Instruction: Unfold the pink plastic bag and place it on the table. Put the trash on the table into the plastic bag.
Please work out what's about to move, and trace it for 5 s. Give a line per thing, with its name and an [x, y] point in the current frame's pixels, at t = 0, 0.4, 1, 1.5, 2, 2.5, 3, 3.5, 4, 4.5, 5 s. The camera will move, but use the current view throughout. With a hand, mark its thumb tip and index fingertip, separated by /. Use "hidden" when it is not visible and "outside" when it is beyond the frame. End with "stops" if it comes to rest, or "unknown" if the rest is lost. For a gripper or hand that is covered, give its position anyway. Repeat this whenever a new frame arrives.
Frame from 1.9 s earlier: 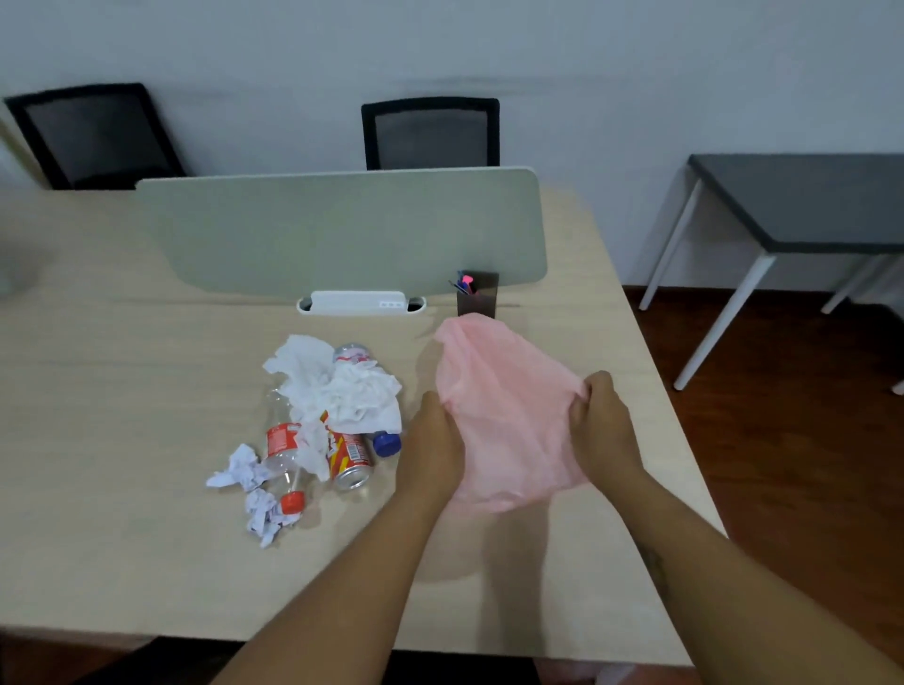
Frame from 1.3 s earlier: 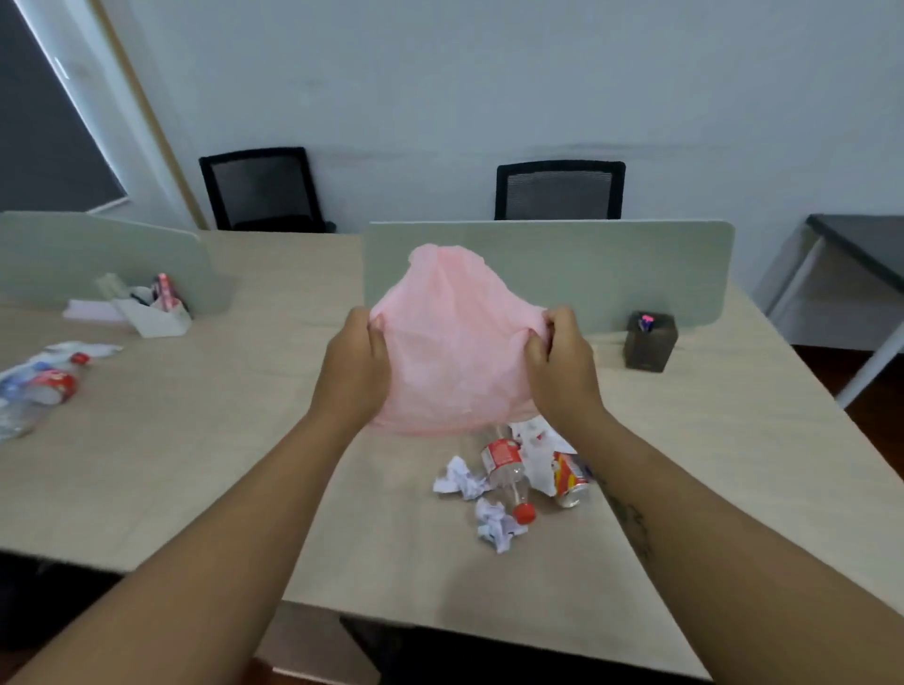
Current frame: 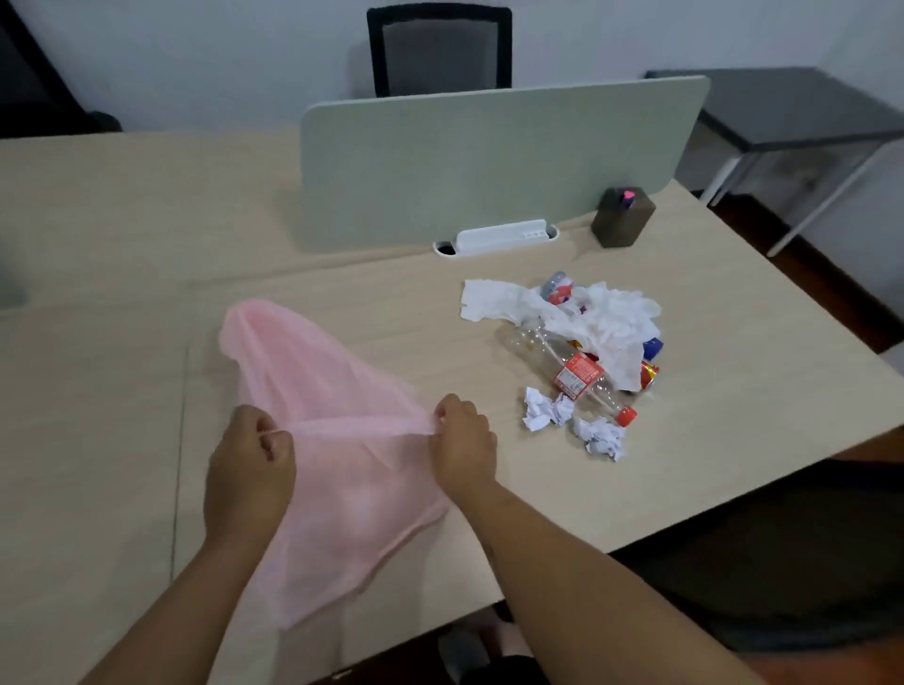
pink plastic bag: [332, 452] [323, 433] [386, 402] [428, 399] [428, 384] [424, 364] [438, 374] [410, 336] [410, 343] [396, 335] [403, 336]
crumpled white paper balls: [573, 424] [573, 424] [573, 424] [548, 409] [556, 400] [447, 366] [447, 366] hidden hidden hidden hidden
large crumpled white tissue: [614, 325] [614, 325] [614, 325] [614, 325] [614, 325] [614, 325] [609, 322] [415, 347] [412, 337] stops
clear cola bottle with red cap: [572, 371] [572, 371] [572, 371] [572, 371] [572, 371] [572, 371] [572, 371] [572, 371] [536, 351] [412, 378] [412, 378]
left hand: [264, 435]/[267, 437] [311, 341]/[314, 337] [391, 267]/[362, 266] [437, 330]/[411, 341] [422, 289]/[402, 302] [416, 266]/[399, 283] [436, 292]/[419, 308] [399, 239]/[386, 263] [404, 257]/[387, 279] [395, 249]/[383, 270] [400, 257]/[389, 274]
right hand: [447, 430]/[438, 415] [466, 402]/[465, 393] [534, 388]/[529, 386] [547, 426]/[565, 405] [549, 406]/[554, 405] [500, 361]/[523, 322] [606, 356]/[611, 339] [425, 398]/[410, 343] [534, 387]/[545, 337] [442, 340]/[451, 323] [589, 327]/[614, 316]

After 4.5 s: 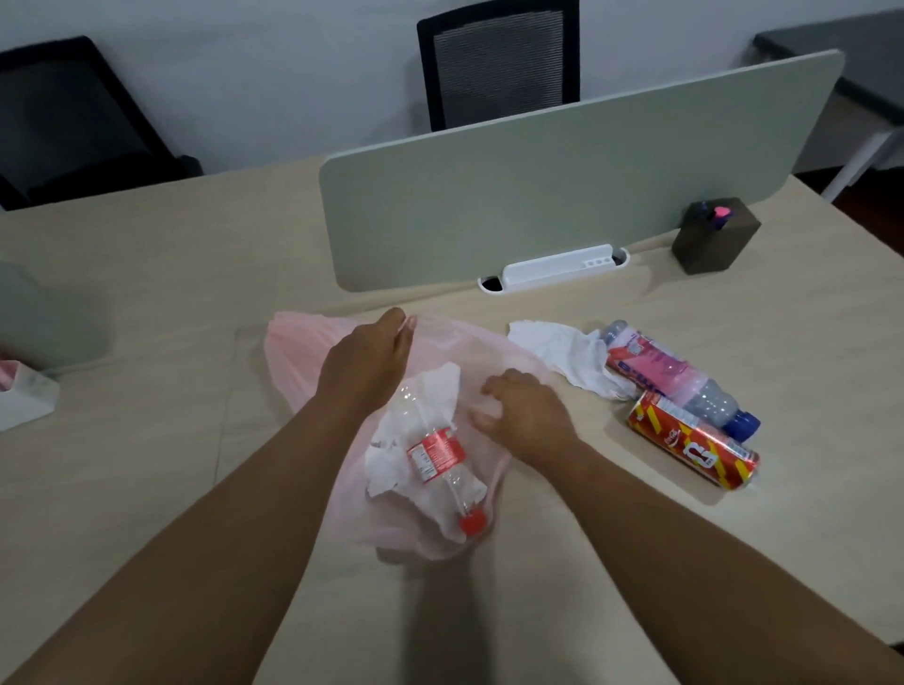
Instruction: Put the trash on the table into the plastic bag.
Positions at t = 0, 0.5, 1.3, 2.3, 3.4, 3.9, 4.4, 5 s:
pink plastic bag: [410, 417] [421, 413] [370, 415] [378, 424] [380, 412] [363, 428] [368, 403] [399, 366]
flat white tissue: [569, 353] [569, 353] [569, 353] [569, 353] [494, 356] [391, 409] [391, 409] hidden
pink-labelled bottle with blue cap: [675, 379] [660, 354] [425, 401] [433, 379] stops
red and yellow drink can: [692, 441] [692, 441] [692, 441] [459, 403] [414, 420] stops
left hand: [410, 318]/[397, 340] [420, 321]/[408, 340] [390, 280]/[378, 331] [418, 311]/[405, 346] [390, 299]/[385, 330] [343, 296]/[341, 338] [221, 288]/[205, 326] [233, 255]/[206, 301]
right hand: [469, 412]/[484, 387] [659, 389]/[694, 374] [428, 433]/[435, 373] [452, 432]/[471, 375] [499, 375]/[488, 367] [422, 368]/[449, 334] [491, 352]/[491, 353] [548, 289]/[555, 304]

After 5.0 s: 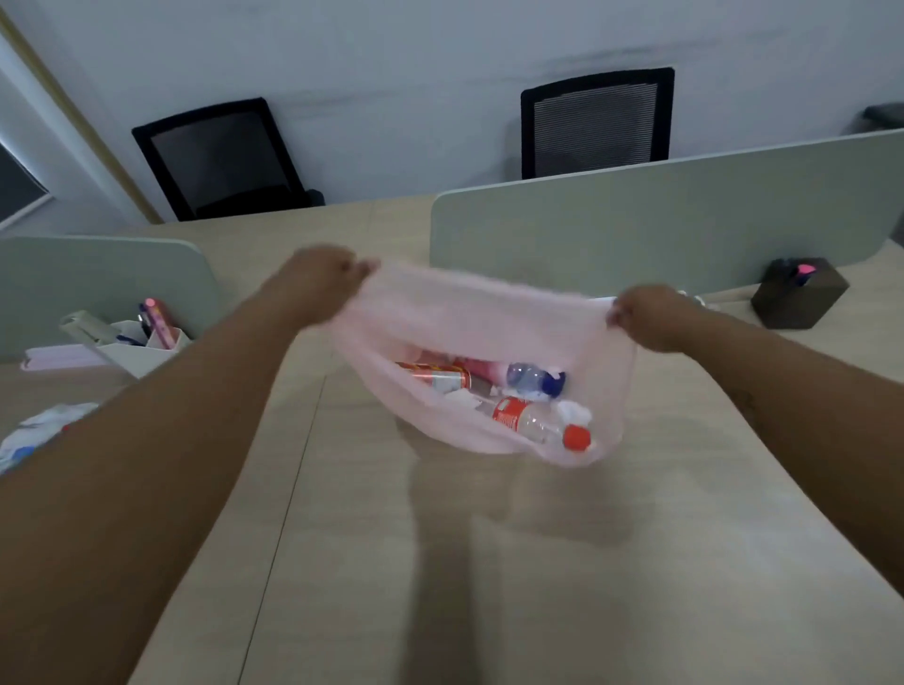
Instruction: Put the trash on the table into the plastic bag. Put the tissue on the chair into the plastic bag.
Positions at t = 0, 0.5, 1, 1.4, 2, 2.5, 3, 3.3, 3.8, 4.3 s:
pink plastic bag: [480, 360] [499, 469] [517, 376] [520, 434] [520, 443] [524, 446] [556, 514] [626, 535] [696, 519] [791, 530]
left hand: [373, 255]/[347, 287] [427, 444]/[402, 460] [433, 319]/[409, 348] [520, 426]/[498, 401] [556, 551]/[541, 489] [565, 565]/[549, 506] [630, 617]/[621, 602] [711, 626]/[697, 608] [819, 623]/[828, 601] [830, 615]/[838, 589]
right hand: [619, 314]/[624, 328] [646, 496]/[648, 506] [697, 379]/[689, 386] [697, 458]/[731, 436] outside outside outside outside outside outside

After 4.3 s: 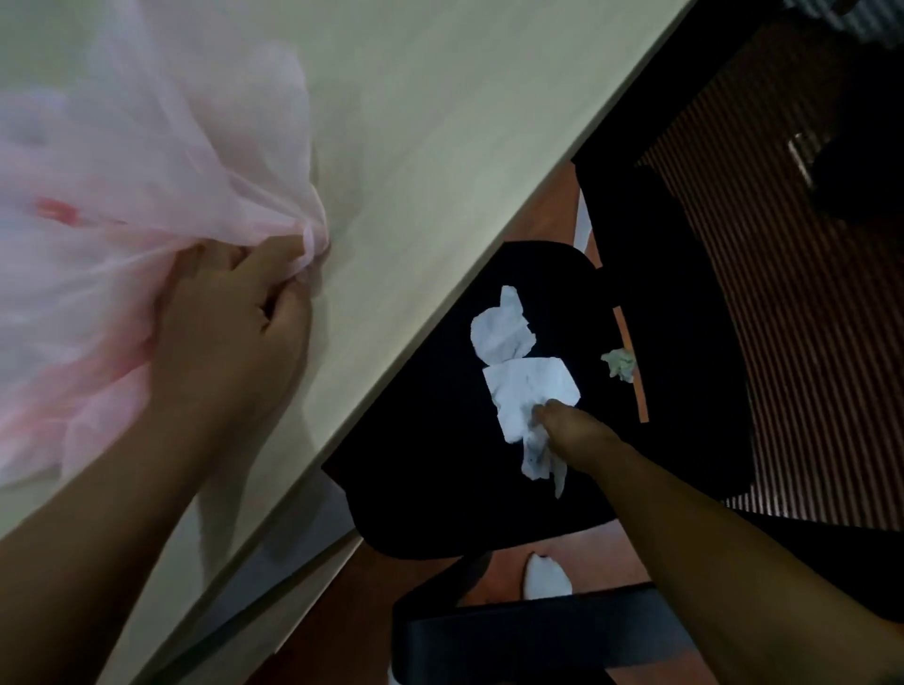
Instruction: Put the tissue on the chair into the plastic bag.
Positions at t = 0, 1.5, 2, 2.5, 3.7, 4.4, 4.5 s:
pink plastic bag: [127, 212] [221, 182] [224, 174] [226, 166] hidden hidden hidden
bunch of white tissue scraps: [528, 395] [470, 347] [470, 350] [492, 351] outside outside outside
left hand: [289, 280]/[298, 239] [299, 259]/[305, 246] unknown
right hand: [536, 436]/[537, 418] [479, 349]/[473, 324] [483, 356]/[468, 315] [483, 387]/[467, 349] unknown

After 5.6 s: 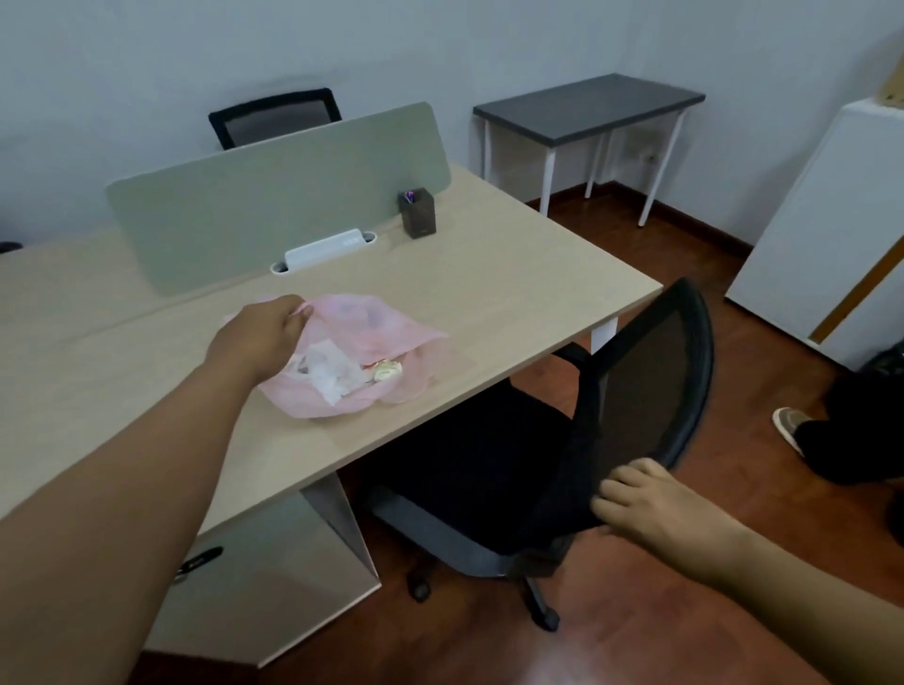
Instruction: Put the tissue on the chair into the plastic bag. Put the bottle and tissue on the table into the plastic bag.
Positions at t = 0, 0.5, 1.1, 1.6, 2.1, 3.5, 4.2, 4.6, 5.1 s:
pink plastic bag: [350, 356] [308, 347] [172, 363] outside outside outside outside outside outside
black mesh office chair: [565, 445] [507, 411] [404, 412] hidden hidden hidden hidden hidden hidden
left hand: [304, 305]/[302, 325] [237, 299]/[229, 327] [37, 290]/[41, 313] outside outside outside outside outside outside
right hand: [603, 527]/[607, 524] [418, 489]/[405, 466] [289, 376]/[289, 362] [38, 416]/outside outside outside outside outside outside

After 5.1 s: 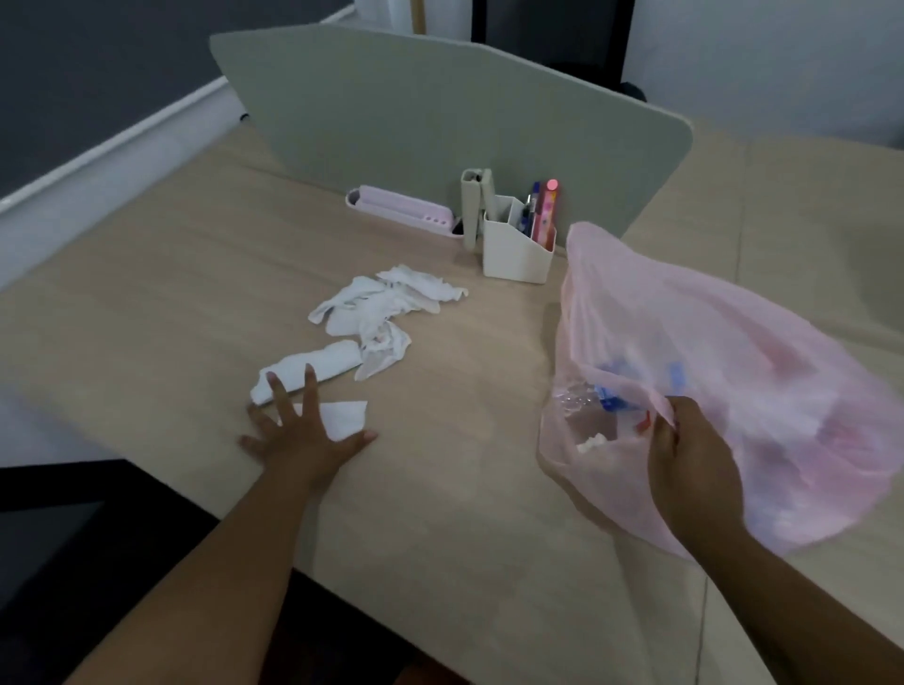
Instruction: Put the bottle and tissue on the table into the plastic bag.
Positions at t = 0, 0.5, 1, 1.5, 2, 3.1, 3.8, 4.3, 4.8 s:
pink plastic bag: [706, 395] [673, 381] [694, 383] [806, 423] outside [821, 453] [681, 317] [637, 335] [605, 347]
bunch of white tissue sheets: [328, 381] [361, 346] [397, 341] [709, 384] [747, 483] [620, 333] stops
torn white tissue pieces: [388, 292] [388, 292] [388, 292] [388, 292] [388, 292] [388, 292] [388, 292] [388, 292] [426, 306]
left hand: [379, 431]/[305, 366] [438, 374]/[407, 303] [433, 341]/[424, 337] [727, 390]/[723, 363] [817, 487]/[765, 427] [624, 375]/[598, 357] [492, 188]/[503, 195] [436, 323]/[386, 269] [421, 316]/[403, 316]
right hand: [658, 410]/[649, 420] [665, 403]/[665, 415] [705, 398]/[699, 410] outside outside outside outside/[892, 299] unknown

